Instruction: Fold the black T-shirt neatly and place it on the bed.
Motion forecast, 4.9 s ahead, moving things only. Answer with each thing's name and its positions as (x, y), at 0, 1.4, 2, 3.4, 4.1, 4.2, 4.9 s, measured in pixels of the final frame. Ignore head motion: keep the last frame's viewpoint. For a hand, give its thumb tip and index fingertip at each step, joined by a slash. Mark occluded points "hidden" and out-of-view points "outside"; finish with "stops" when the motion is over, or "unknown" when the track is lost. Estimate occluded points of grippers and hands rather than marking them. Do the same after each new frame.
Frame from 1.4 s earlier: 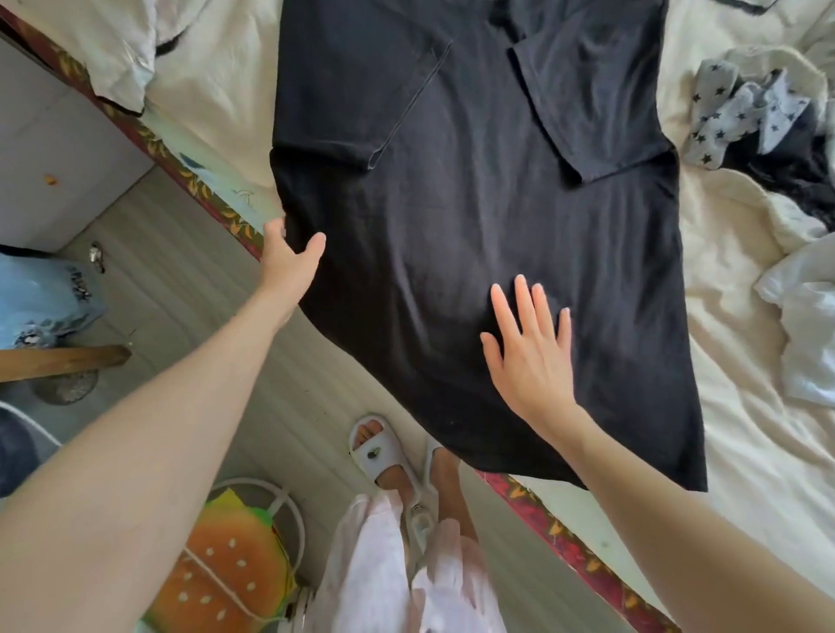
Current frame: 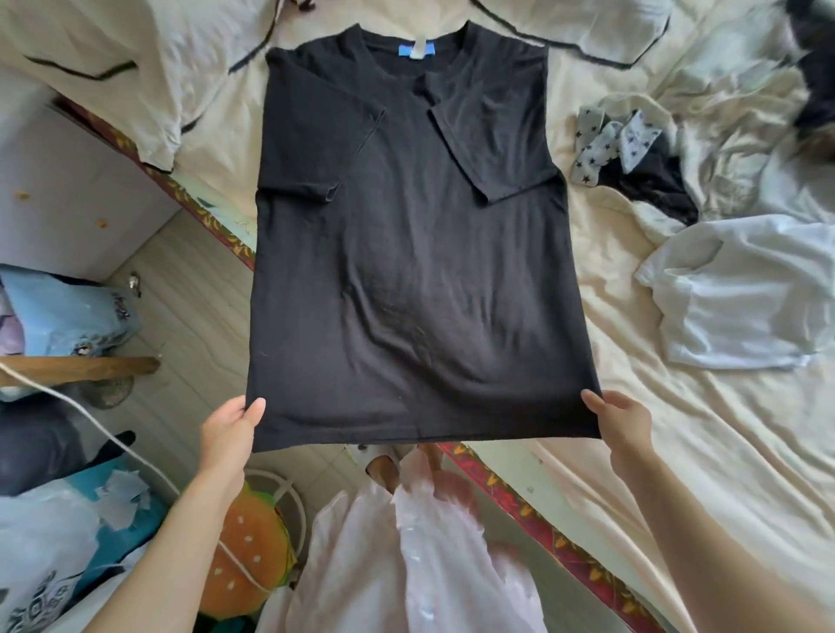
black T-shirt with butterfly print: (417, 248) (407, 154) (416, 152) (411, 145) (398, 133) stops
left hand: (257, 401)/(261, 394) (253, 146)/(248, 125) (255, 99)/(258, 92) (344, 55)/(340, 19) (292, 174)/(286, 150) (274, 199)/(264, 169) (254, 221)/(254, 231)
right hand: (585, 392)/(581, 398) (558, 178)/(577, 177) (563, 145)/(561, 129) (464, 40)/(476, 10) (543, 176)/(553, 160) (559, 190)/(565, 186) (573, 218)/(583, 212)

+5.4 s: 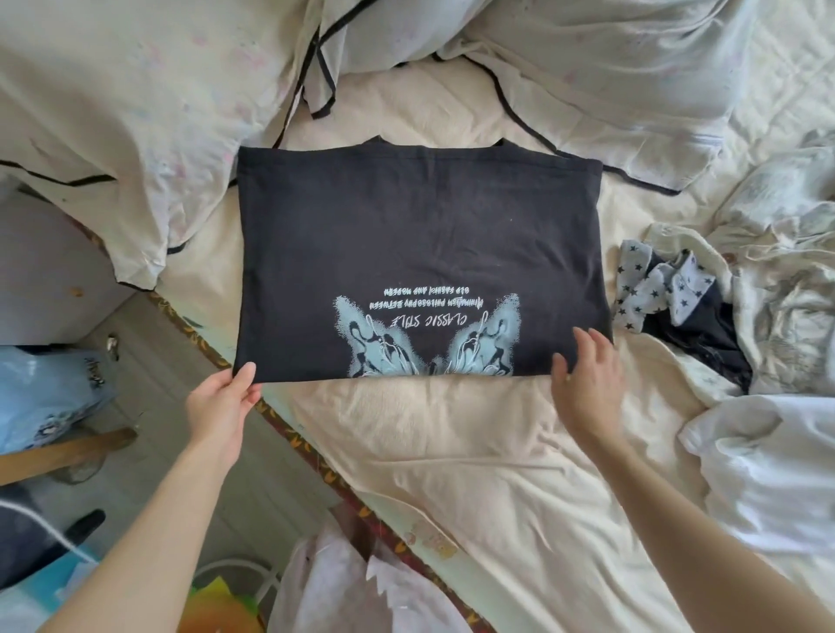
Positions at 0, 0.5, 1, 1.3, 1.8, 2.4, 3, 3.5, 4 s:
black T-shirt with butterfly print: (424, 261) (430, 265) (510, 233) (519, 263) (519, 265) (525, 267) (506, 394) (519, 360) (506, 327)
left hand: (251, 368)/(247, 365) (247, 352)/(248, 355) (564, 245)/(555, 251) (544, 372)/(551, 350) (449, 344)/(439, 344) (455, 354)/(456, 358) (414, 465)/(400, 448) (432, 406)/(443, 395) (449, 252)/(432, 261)
right hand: (561, 357)/(580, 333) (430, 385)/(431, 345) (617, 282)/(576, 286) (612, 309)/(594, 319) (601, 333)/(608, 340) (598, 346)/(606, 356) (591, 503)/(603, 477) (622, 465)/(611, 428) (617, 295)/(606, 312)

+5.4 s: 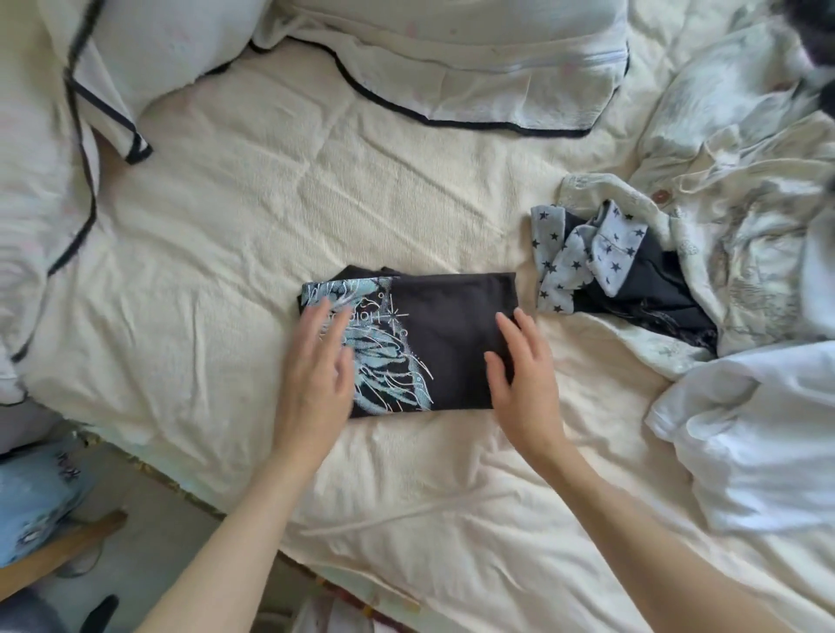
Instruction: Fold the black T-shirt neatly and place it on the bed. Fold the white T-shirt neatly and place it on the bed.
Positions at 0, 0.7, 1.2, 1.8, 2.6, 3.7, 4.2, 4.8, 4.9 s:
black T-shirt with butterfly print: (417, 343) (409, 372) outside outside outside outside outside stops
left hand: (343, 341)/(344, 301) (303, 381)/(295, 367) outside/(323, 595) outside outside outside outside outside outside
right hand: (490, 352)/(500, 315) (497, 359)/(500, 342) outside outside outside outside outside outside outside

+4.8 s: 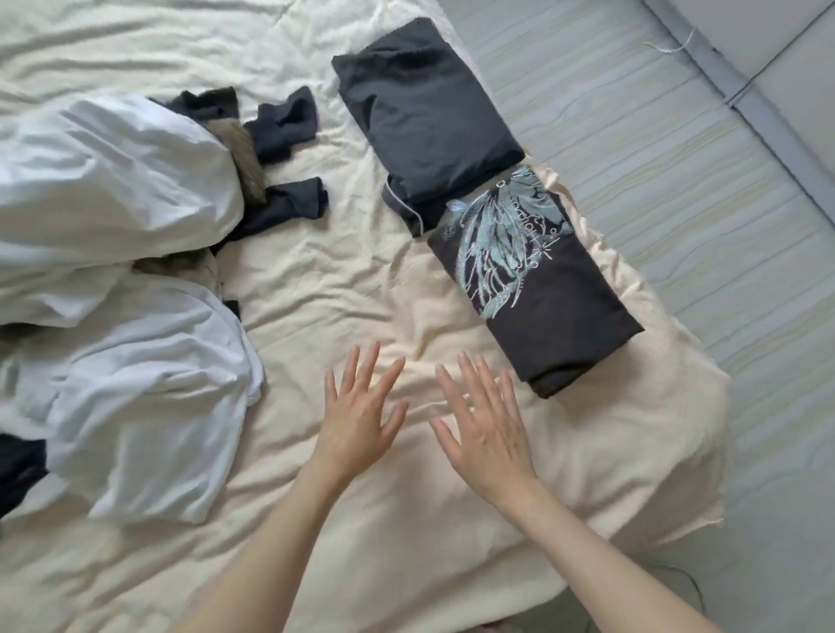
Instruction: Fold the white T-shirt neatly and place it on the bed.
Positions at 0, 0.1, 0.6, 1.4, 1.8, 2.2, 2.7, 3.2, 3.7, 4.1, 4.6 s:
white T-shirt with three bears: (150, 392) (150, 392) (150, 392) (135, 421) outside hidden hidden hidden hidden hidden outside
left hand: (405, 400)/(401, 352) (353, 442)/(341, 395) (123, 497)/(59, 462) (92, 604)/(78, 616) outside unknown
right hand: (436, 426)/(442, 372) (397, 454)/(398, 397) (200, 454)/(186, 407) (162, 484)/(162, 492) outside unknown

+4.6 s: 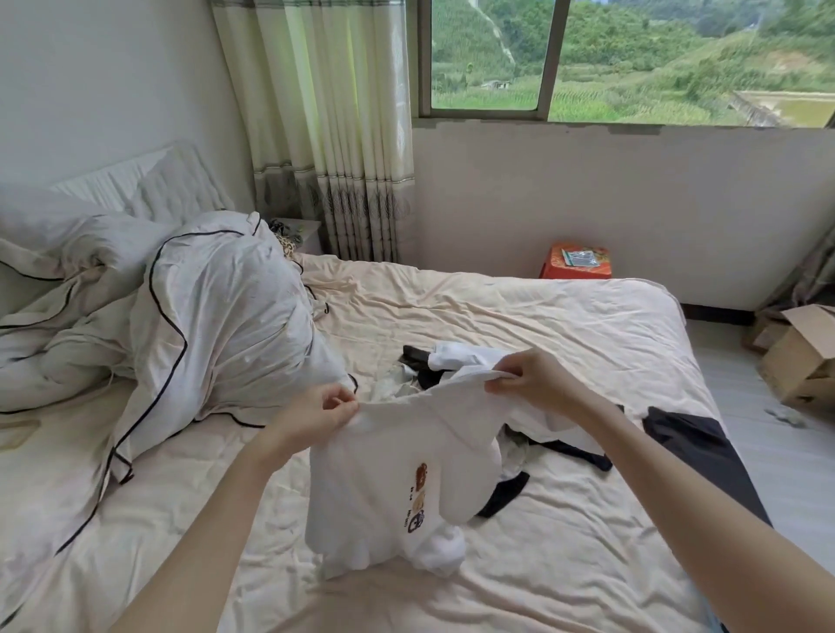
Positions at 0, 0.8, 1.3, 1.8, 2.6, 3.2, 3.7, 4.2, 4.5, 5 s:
white T-shirt with three bears: (404, 467) (313, 575) (328, 589) (310, 564) (170, 536) outside (3, 616) outside outside (199, 609)
left hand: (359, 403)/(359, 413) outside (353, 613)/(368, 590) (272, 590)/(286, 570) outside outside outside outside outside outside
right hand: (490, 385)/(503, 392) (353, 534)/(351, 526) (398, 536)/(392, 529) (364, 498)/(367, 506) (260, 377)/(276, 373) (96, 320)/(104, 345) (142, 283)/(148, 289) (191, 315)/(196, 331) (263, 328)/(261, 345) (265, 353)/(278, 365)

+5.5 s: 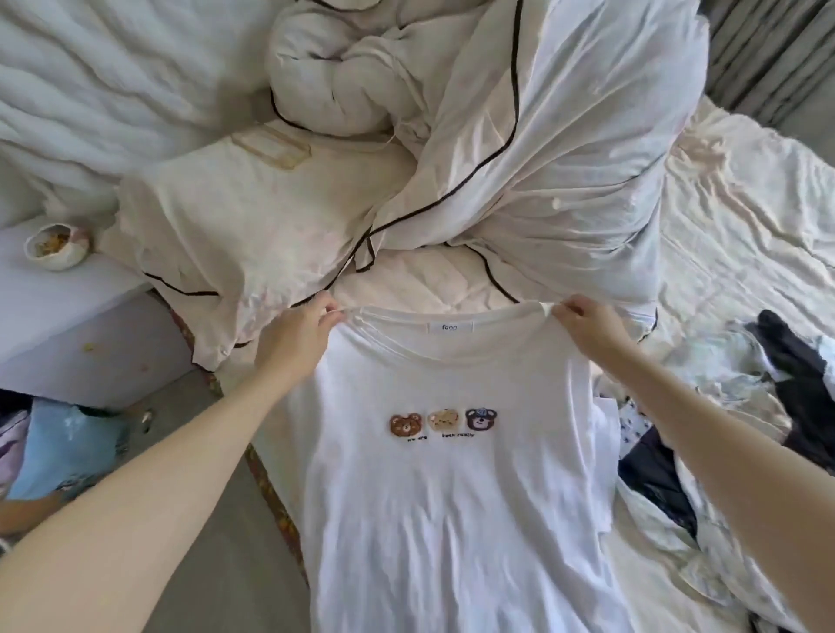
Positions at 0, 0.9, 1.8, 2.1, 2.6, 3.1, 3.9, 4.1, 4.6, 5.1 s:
white T-shirt with three bears: (450, 483) (438, 423) (416, 418) (433, 432) (403, 424) (430, 437) (436, 450) (439, 450) (412, 440) (411, 433)
left hand: (342, 309)/(331, 316) (373, 301)/(359, 303) (234, 340)/(240, 351) (232, 365)/(225, 366) (224, 335)/(222, 342) (335, 399)/(322, 366) (373, 450)/(380, 444) (354, 451)/(360, 441) (323, 440)/(322, 449) (299, 437)/(296, 449)
right hand: (558, 308)/(554, 317) (501, 300)/(510, 293) (379, 395)/(391, 370) (378, 394)/(389, 369) (292, 410)/(295, 373) (409, 446)/(418, 409) (430, 342)/(430, 346) (430, 349)/(443, 342) (323, 326)/(333, 331) (349, 336)/(367, 335)

